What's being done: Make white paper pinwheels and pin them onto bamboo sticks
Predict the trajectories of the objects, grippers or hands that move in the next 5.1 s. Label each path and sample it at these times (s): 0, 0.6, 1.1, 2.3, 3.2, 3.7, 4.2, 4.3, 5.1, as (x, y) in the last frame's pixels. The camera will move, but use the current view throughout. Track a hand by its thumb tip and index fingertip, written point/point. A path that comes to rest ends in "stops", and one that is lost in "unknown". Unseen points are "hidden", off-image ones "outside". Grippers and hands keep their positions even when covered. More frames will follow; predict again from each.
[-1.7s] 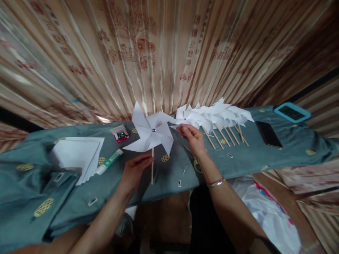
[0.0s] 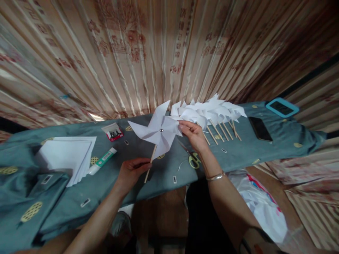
white paper pinwheel on bamboo stick: (160, 132) (152, 127) (150, 125) (152, 127) (152, 127) (157, 130) (152, 127) stops
left hand: (153, 164)/(152, 161) (149, 161)/(148, 158) (151, 159)/(147, 155) (149, 161)/(147, 157) stops
right hand: (178, 126)/(176, 124) (175, 130)/(174, 123) (162, 144)/(161, 150) (165, 137)/(167, 142) (163, 144)/(163, 150) (174, 133)/(176, 129) (164, 141)/(166, 141) (161, 143)/(164, 144) (175, 132)/(175, 132)

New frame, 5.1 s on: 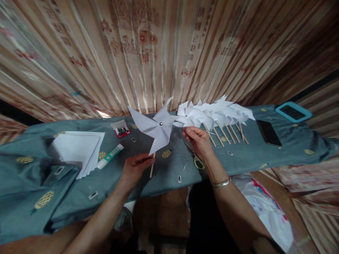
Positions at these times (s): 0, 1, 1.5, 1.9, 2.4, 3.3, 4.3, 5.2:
white paper pinwheel on bamboo stick: (160, 126) (160, 127) (159, 126) (160, 127) (162, 127) (168, 133) (162, 129) (163, 129)
right hand: (183, 131)/(182, 131) (176, 137)/(177, 134) (170, 142)/(172, 140) (168, 145)/(168, 143) (163, 149)/(164, 149) (184, 130)/(185, 126) (176, 139)/(175, 138) (167, 147)/(166, 147)

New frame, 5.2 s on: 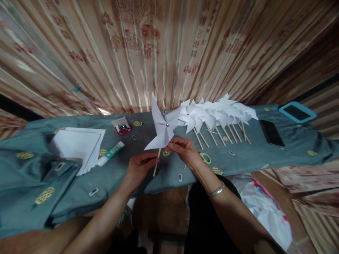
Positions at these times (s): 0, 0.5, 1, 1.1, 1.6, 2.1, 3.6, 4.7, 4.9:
white paper pinwheel on bamboo stick: (165, 127) (170, 122) (170, 118) (172, 116) (183, 106) (176, 115) stops
black smartphone: (271, 133) (271, 133) (271, 133) (271, 133) (271, 133) (271, 133) (271, 133) (277, 138) (277, 147)
left hand: (161, 159)/(159, 156) (165, 156)/(164, 152) (171, 152)/(169, 148) (173, 151)/(170, 147) (171, 155)/(168, 148) (168, 157)/(166, 150) (170, 163)/(172, 157) stops
right hand: (168, 145)/(168, 145) (166, 147)/(166, 147) (163, 146)/(162, 148) (165, 143)/(165, 147) (185, 129)/(187, 133) (178, 134)/(180, 137) (252, 139)/(253, 137) (277, 137)/(275, 141) (284, 153)/(271, 152)

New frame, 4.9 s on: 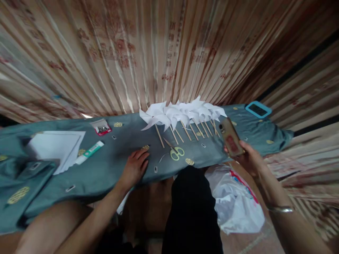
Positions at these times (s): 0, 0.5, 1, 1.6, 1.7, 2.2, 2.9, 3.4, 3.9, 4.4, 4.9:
black smartphone: (231, 138) (124, 165) (111, 158) (117, 159) (117, 160) (120, 159) (121, 157) (124, 157) stops
left hand: (147, 160)/(150, 154) (131, 163)/(141, 148) (110, 145)/(129, 141) (114, 149)/(133, 147) (114, 151)/(134, 148) (115, 151)/(134, 148) (116, 150)/(131, 146) (118, 151)/(132, 148) stops
right hand: (237, 141)/(229, 142) (141, 171)/(153, 147) (139, 155)/(143, 147) (133, 176)/(133, 166) (133, 176)/(133, 166) (130, 175)/(134, 165) (138, 164)/(135, 165) (143, 160)/(137, 162) (140, 162)/(134, 161) (138, 163)/(133, 162) (143, 154)/(142, 161)

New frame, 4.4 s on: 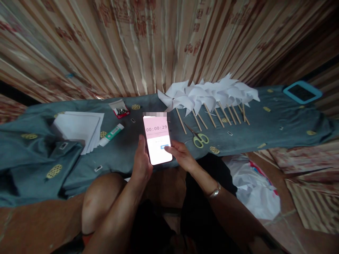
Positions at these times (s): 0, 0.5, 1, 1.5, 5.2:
black smartphone: (157, 139) (158, 139) (167, 142) (173, 145) (173, 146)
left hand: (142, 132)/(155, 131) (142, 134)/(155, 132) (153, 136)/(163, 136) (159, 139)/(170, 139) unknown
right hand: (163, 147)/(157, 146) (169, 138)/(167, 146) (178, 132)/(172, 129) (181, 132)/(173, 130) (179, 132)/(175, 132)

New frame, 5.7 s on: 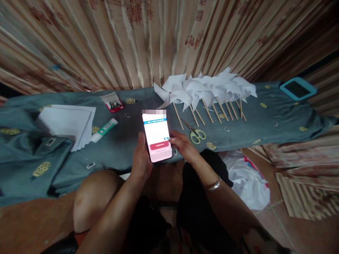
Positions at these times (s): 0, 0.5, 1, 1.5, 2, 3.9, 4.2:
right hand: (168, 140)/(163, 137) (166, 140)/(161, 137) (167, 140)/(162, 139) (166, 140)/(162, 139) (166, 140)/(160, 138) (160, 147)/(157, 144) (160, 148)/(158, 142)

